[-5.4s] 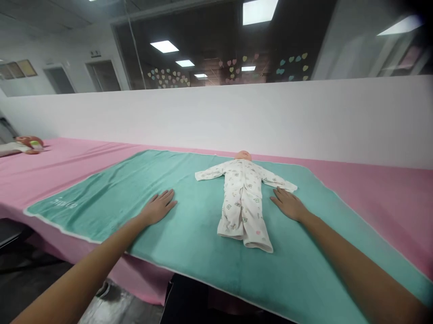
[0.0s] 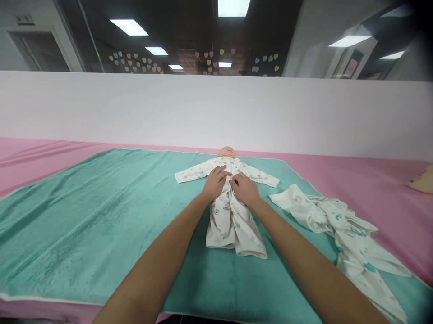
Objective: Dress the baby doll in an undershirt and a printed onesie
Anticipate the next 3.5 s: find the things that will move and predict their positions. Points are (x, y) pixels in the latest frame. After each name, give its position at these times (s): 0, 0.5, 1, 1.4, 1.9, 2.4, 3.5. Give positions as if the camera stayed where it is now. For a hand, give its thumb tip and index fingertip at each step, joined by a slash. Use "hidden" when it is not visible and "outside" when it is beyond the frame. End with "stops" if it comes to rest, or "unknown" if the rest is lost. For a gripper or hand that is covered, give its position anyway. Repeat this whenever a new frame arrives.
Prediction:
white baby shirt with small pastel print: (229, 175) (230, 175) (234, 173) (253, 182) (247, 173) (203, 178) (205, 179)
left hand: (225, 176)/(231, 175) (225, 178)/(233, 177) (229, 178)/(225, 178) (189, 174)/(192, 172) (203, 170)/(205, 166) (199, 168)/(202, 165) (195, 172)/(198, 167)
right hand: (231, 180)/(233, 185) (234, 180)/(236, 183) (246, 178)/(247, 182) unknown

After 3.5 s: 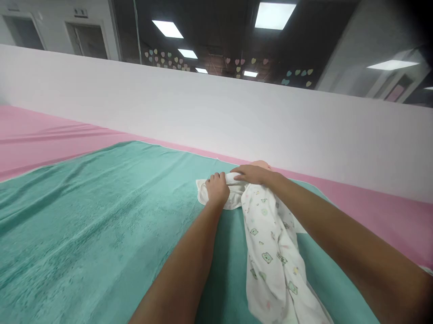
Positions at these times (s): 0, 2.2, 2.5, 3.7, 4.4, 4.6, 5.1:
white baby shirt with small pastel print: (231, 194) (286, 210) (282, 207) (321, 234) stops
white baby pants with small pastel print: (276, 257) (276, 257) (276, 257) (250, 262) (258, 277) (267, 282) (267, 296)
right hand: (235, 179)/(231, 174) (317, 210)/(311, 209) (317, 209)/(310, 208) (266, 202)/(268, 196) (277, 232)/(290, 240) (286, 232)/(292, 235) (291, 264)/(300, 267)

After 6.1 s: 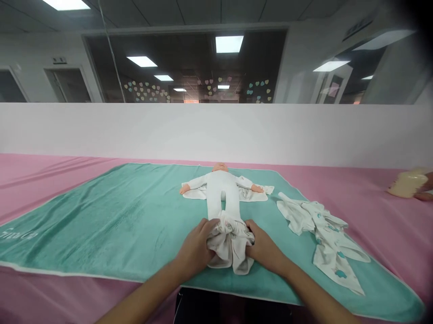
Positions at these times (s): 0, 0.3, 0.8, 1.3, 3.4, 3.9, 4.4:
baby doll: (222, 186) (222, 186) (222, 186) (222, 186) hidden (137, 180) (138, 180)
white baby pants with small pastel print: (230, 243) (235, 257) (232, 280) (225, 321) (196, 234) stops
left hand: (211, 247)/(218, 222) (208, 261)/(222, 239) unknown
right hand: (241, 245)/(241, 234) (250, 255)/(251, 260) unknown

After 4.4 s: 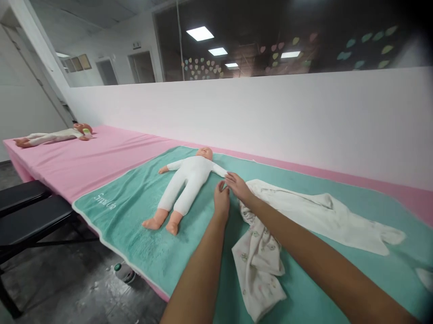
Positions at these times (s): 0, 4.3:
right hand: (236, 182)/(237, 175) outside

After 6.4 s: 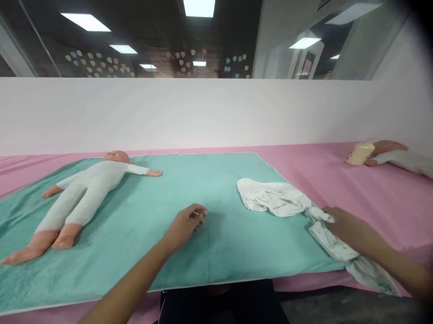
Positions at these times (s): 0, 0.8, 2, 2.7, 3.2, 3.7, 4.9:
white baby shirt with teal print: (273, 197) (255, 197) (173, 213) (192, 219) (194, 212) (192, 190) (198, 197)
left hand: (202, 215)/(207, 213) (176, 182)/(178, 181) (198, 207)/(203, 196) (165, 180)/(175, 177) (165, 180)/(170, 168) (169, 173)/(174, 174) (170, 181)/(170, 172)

